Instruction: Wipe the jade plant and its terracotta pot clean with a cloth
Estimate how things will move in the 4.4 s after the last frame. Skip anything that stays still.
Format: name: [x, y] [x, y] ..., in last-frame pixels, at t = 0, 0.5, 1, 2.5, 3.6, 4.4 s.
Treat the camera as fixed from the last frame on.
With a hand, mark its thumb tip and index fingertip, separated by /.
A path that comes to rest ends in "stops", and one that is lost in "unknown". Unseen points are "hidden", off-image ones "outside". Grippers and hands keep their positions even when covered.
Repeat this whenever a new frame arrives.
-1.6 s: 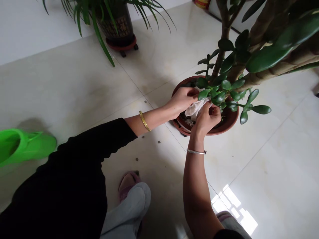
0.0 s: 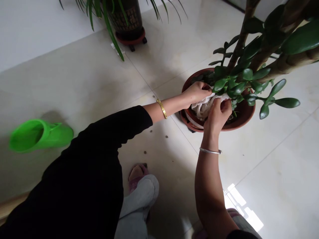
white cloth: [205, 106] [205, 103] [205, 102] [203, 104] [209, 101] [190, 117]
left hand: [211, 95]/[212, 94] [210, 95]/[212, 95] [208, 94]/[209, 94] [199, 76]/[203, 79] [216, 76]/[219, 77] [187, 88]/[185, 87]
right hand: [219, 98]/[218, 100] [220, 98]/[214, 103] [221, 98]/[218, 103] [222, 103]/[222, 105] [230, 92]/[226, 91] [209, 116]/[206, 119]

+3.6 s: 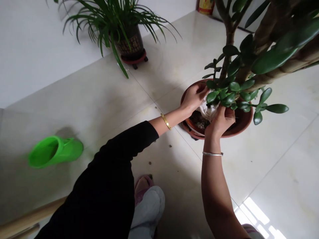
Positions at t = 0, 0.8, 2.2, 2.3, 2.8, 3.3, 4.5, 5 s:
white cloth: [207, 110] [189, 126] [230, 142] [230, 144] [235, 113] [243, 99] [218, 112] [225, 115]
left hand: [211, 87]/[214, 88] [185, 100]/[183, 99] [213, 126]/[211, 128] [213, 130]/[213, 133] [240, 90]/[239, 89] [251, 93]/[243, 99] [221, 91]/[223, 94] [235, 97]/[234, 99]
right hand: [225, 101]/[222, 100] [207, 125]/[205, 127] [262, 136]/[255, 134] [262, 136]/[254, 136] [252, 111]/[253, 108] [247, 102]/[246, 98] [232, 115]/[230, 119] [239, 111]/[236, 115]

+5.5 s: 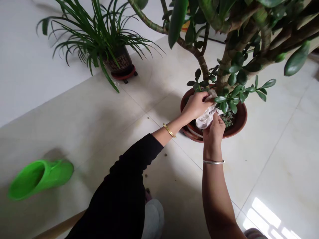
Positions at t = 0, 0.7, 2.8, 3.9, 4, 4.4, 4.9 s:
white cloth: [206, 117] [202, 118] [211, 111] stops
left hand: [215, 101]/[210, 104] [220, 85]/[213, 95] unknown
right hand: [214, 109]/[211, 109] [208, 118]/[204, 115] [224, 104]/[223, 100] stops

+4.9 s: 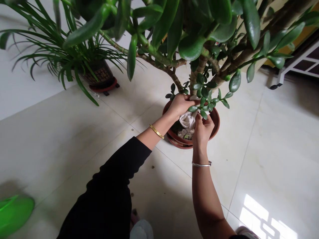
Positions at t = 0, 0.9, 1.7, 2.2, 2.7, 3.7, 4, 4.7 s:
white cloth: [188, 119] [186, 119] [186, 128] [188, 126] [189, 126] [178, 153] [183, 144] [182, 140]
left hand: [199, 102]/[197, 102] [186, 106]/[187, 105] [181, 117]/[182, 117] [191, 114]/[188, 113] [188, 111]/[188, 114] [172, 142]/[170, 141] [174, 138]/[174, 135] [177, 137]/[178, 132]
right hand: [198, 112]/[196, 110] [200, 116]/[197, 115] [195, 123]/[194, 124] [195, 118]/[194, 115] [200, 120]/[200, 116] [189, 147]/[186, 144] [190, 134]/[193, 138] [182, 128]/[185, 128]

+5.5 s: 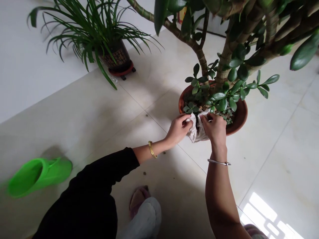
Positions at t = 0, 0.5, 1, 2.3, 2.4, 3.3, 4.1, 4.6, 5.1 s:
right hand: [200, 115]/[201, 120] [200, 116]/[201, 119] [213, 121]/[217, 129] [200, 117]/[200, 124] [199, 118]/[200, 124] [200, 112]/[202, 116] [203, 110]/[203, 116] [205, 112]/[204, 117] [203, 121]/[199, 125]

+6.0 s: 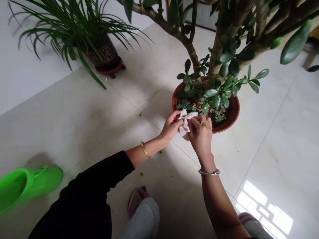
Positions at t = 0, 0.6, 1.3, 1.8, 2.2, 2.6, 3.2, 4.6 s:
white cloth: [185, 123] [184, 124] [229, 139] [239, 144] [210, 136] [225, 120] [220, 113] [209, 111]
left hand: [186, 122]/[185, 116] [186, 122]/[185, 116] [201, 148]/[202, 142] [202, 145]/[206, 141] [206, 149]/[209, 131] [199, 133]/[204, 126] [216, 129]/[208, 119] [198, 115]/[203, 113]
right hand: [191, 121]/[187, 125] [191, 123]/[186, 125] [253, 137]/[240, 126] [257, 136]/[260, 132] [206, 141]/[205, 136] [220, 126]/[222, 121] [221, 116]/[218, 111] [215, 117]/[207, 116]

